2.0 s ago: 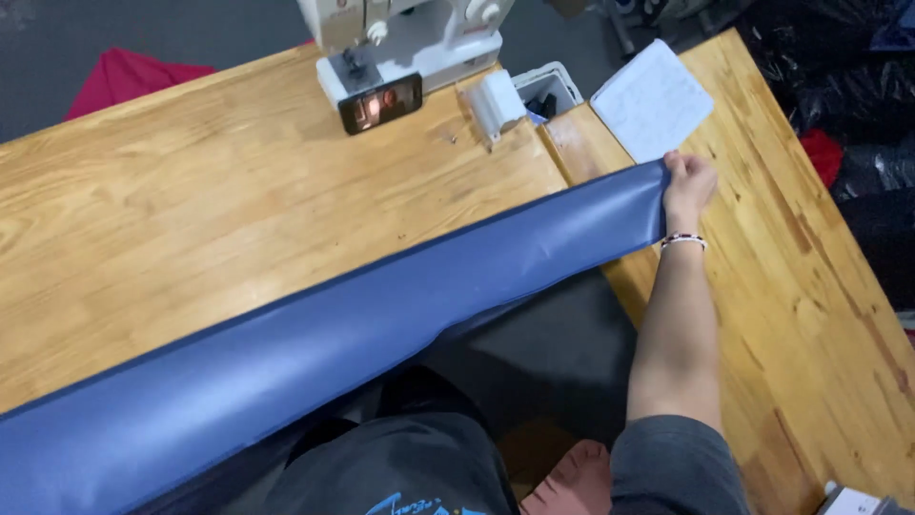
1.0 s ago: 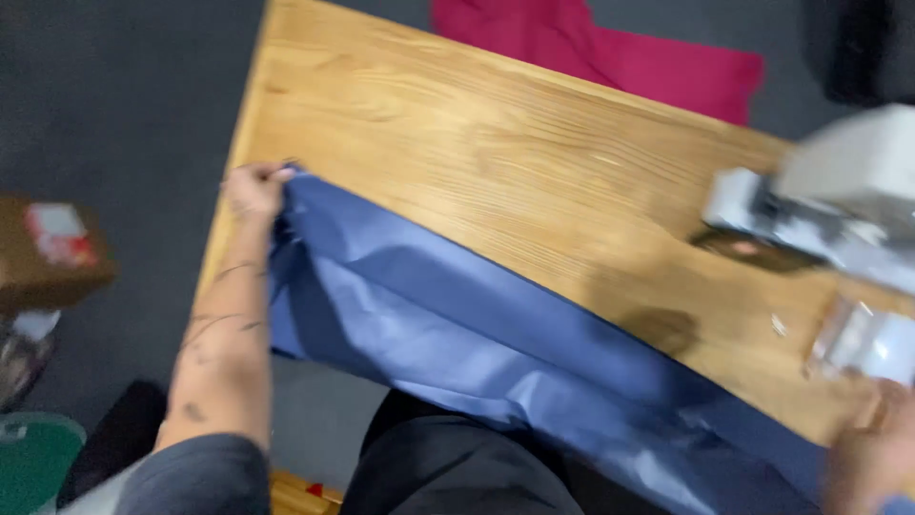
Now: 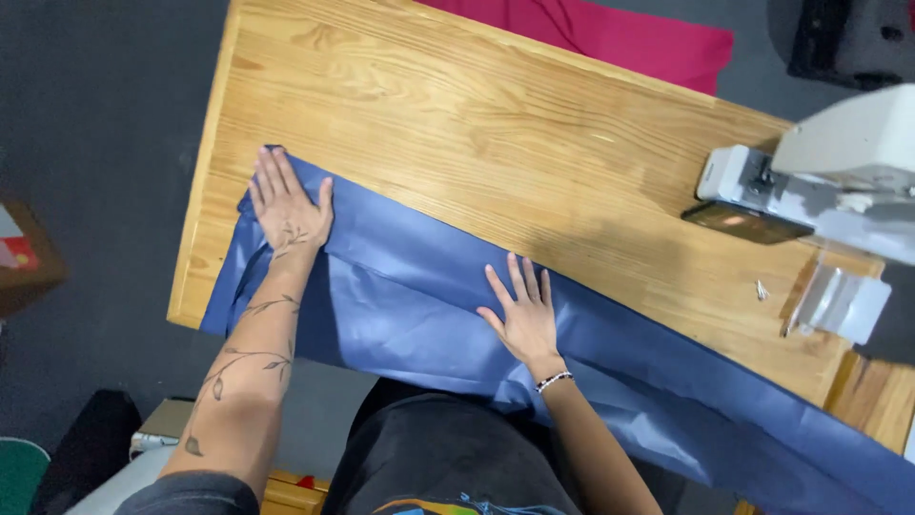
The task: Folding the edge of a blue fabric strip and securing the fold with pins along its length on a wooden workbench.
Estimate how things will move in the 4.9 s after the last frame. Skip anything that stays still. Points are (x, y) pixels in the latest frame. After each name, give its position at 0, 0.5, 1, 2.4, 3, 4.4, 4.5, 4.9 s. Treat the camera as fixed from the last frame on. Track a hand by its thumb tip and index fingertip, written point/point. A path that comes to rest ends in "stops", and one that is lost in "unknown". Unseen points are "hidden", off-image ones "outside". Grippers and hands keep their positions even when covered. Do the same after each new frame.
blue fabric strip: (515, 329) (515, 329) (515, 329) (515, 329) (532, 320) (509, 321) stops
small bunch of sewing pins: (761, 289) (761, 289) (754, 289) (554, 182) (587, 174) stops
left hand: (331, 181)/(277, 149) (337, 178)/(285, 145) (398, 198)/(360, 159) (322, 189)/(270, 155) (276, 172)/(272, 163) (281, 159)/(268, 163) (280, 160)/(273, 165) (263, 158)/(266, 153)
right hand: (477, 307)/(485, 266) (709, 289)/(717, 284) (751, 295)/(754, 294) (543, 177)/(541, 178) (298, 166)/(297, 164) (286, 156)/(286, 154) stops

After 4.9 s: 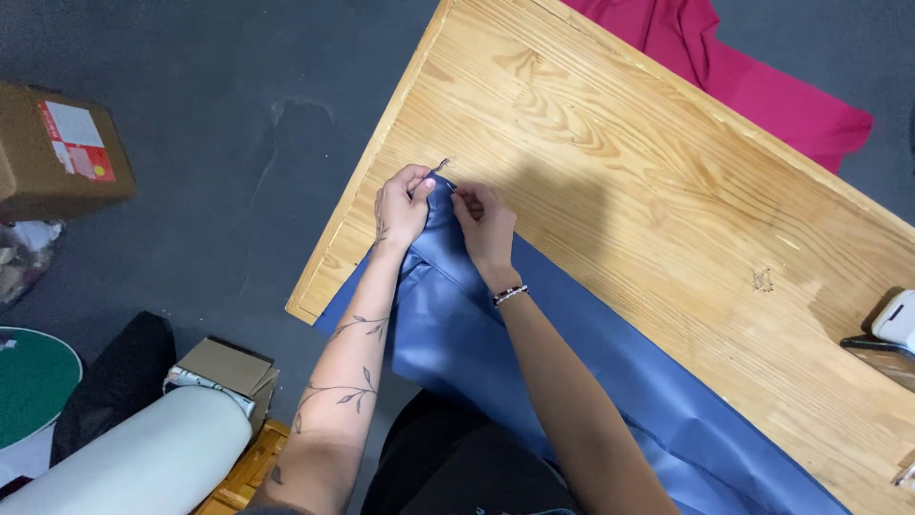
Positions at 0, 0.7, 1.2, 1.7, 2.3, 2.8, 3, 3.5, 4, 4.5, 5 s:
blue fabric strip: (608, 393) (612, 396) (606, 404) (668, 447) stops
left hand: (430, 181)/(433, 176) (425, 180)/(433, 179) (429, 176)/(433, 174) (482, 215)/(460, 189) (537, 263)/(472, 185) (539, 270)/(474, 190) (535, 272)/(472, 192) (532, 275)/(466, 189) (535, 274)/(469, 188) (535, 275)/(467, 187) (525, 248)/(463, 186)
right hand: (457, 195)/(458, 193) (453, 191)/(453, 193) (448, 189)/(468, 184) (549, 313)/(559, 294) (559, 361)/(590, 325) (632, 346)/(653, 325) (741, 297)/(761, 297) (741, 282)/(750, 289) (649, 279)/(642, 281) (567, 287)/(570, 289) (567, 289)/(569, 288)

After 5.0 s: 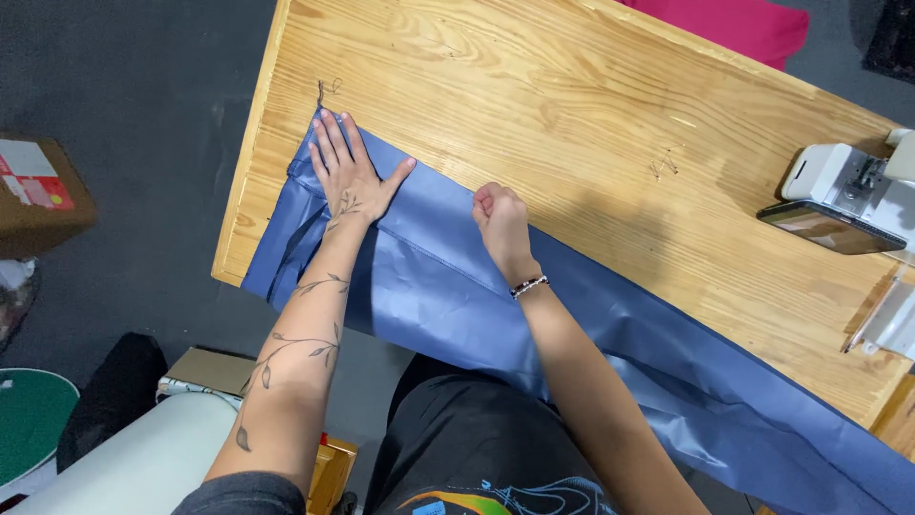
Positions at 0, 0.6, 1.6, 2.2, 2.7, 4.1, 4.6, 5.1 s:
blue fabric strip: (586, 340) (580, 337) (563, 330) (546, 321) (546, 321) (546, 321) (551, 326) (554, 328)
left hand: (419, 168)/(344, 114) (448, 182)/(452, 168) (450, 197)/(463, 198) (491, 223)/(489, 205) (557, 268)/(495, 202) (571, 278)/(550, 217) (589, 280)/(599, 276) (585, 265)/(585, 261)
right hand: (478, 207)/(478, 205) (473, 199)/(475, 201) (467, 203)/(472, 201) (639, 173)/(657, 171) (659, 201)/(667, 190) (639, 295)/(637, 292) (626, 289)/(628, 287) (623, 291)/(626, 288)

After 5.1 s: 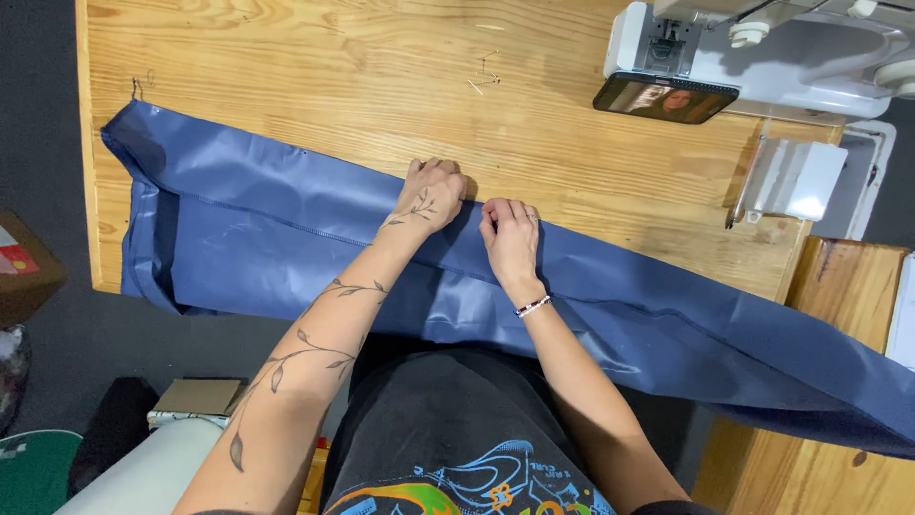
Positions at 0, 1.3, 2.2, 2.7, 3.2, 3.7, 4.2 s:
blue fabric strip: (457, 275) (460, 277) (460, 270) (320, 255) (237, 229) (241, 229) (347, 255)
left hand: (457, 202)/(455, 198) (457, 209)/(472, 214) (177, 257)/(127, 244) (81, 289)/(81, 272) unknown
right hand: (487, 216)/(487, 212) (472, 216)/(485, 212) (552, 239)/(563, 224) (480, 232)/(481, 223) (369, 196)/(376, 189) (381, 206)/(384, 190) (680, 306)/(694, 302)

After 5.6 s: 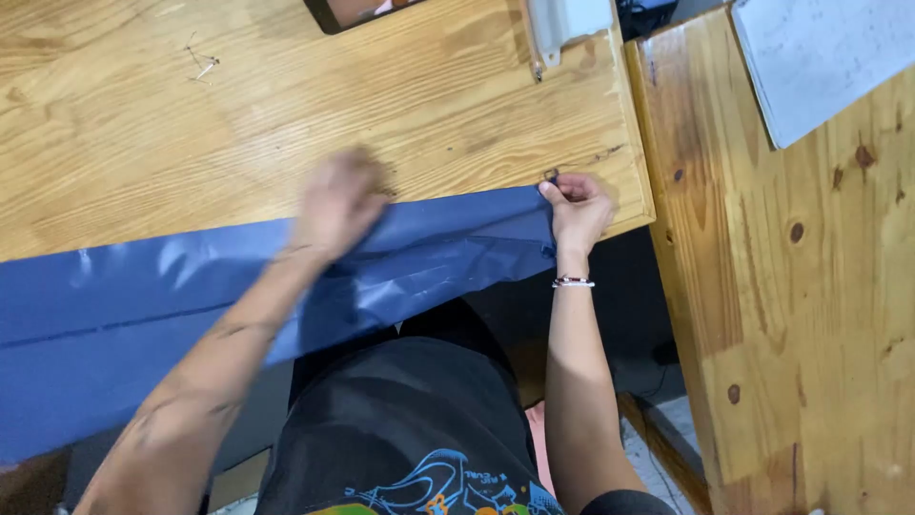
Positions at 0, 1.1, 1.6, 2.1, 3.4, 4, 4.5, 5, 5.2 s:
blue fabric strip: (200, 318) (209, 306) (209, 306) (171, 316) (214, 312) stops
left hand: (383, 200)/(367, 170) (501, 210)/(542, 215) (514, 223)/(540, 218) (354, 199)/(343, 182) (236, 254)/(87, 252) (228, 255)/(84, 246) (221, 254)/(78, 246) (278, 258)/(272, 245) (267, 265)/(260, 250)
right hand: (540, 184)/(555, 178) (670, 94)/(671, 93) (562, 182)/(572, 173) (550, 193)/(557, 185) (561, 175)/(582, 171) (274, 309)/(236, 268) (289, 306)/(255, 275) (285, 300)/(261, 271) (248, 196)/(250, 186)

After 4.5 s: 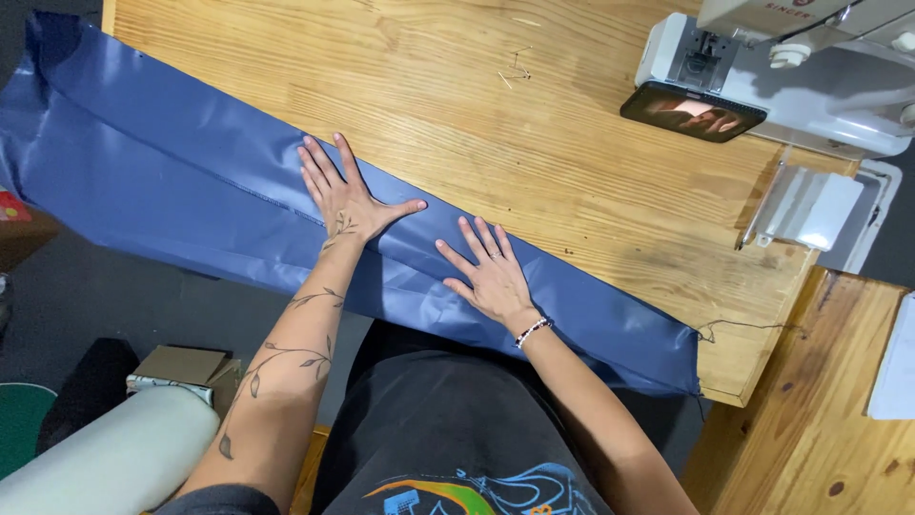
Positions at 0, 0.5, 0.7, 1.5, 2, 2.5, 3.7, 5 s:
left hand: (427, 210)/(336, 132) (446, 236)/(451, 223) (445, 239)/(451, 225) (434, 222)/(442, 220) (436, 214)/(441, 195) (436, 212)/(440, 207) (453, 239)/(461, 235) (504, 316)/(526, 271)
right hand: (441, 282)/(435, 242) (443, 276)/(441, 241) (483, 183)/(487, 176) (463, 207)/(461, 204) (458, 223)/(460, 219) (453, 219)/(454, 217) (513, 90)/(527, 73) (578, 304)/(576, 305)

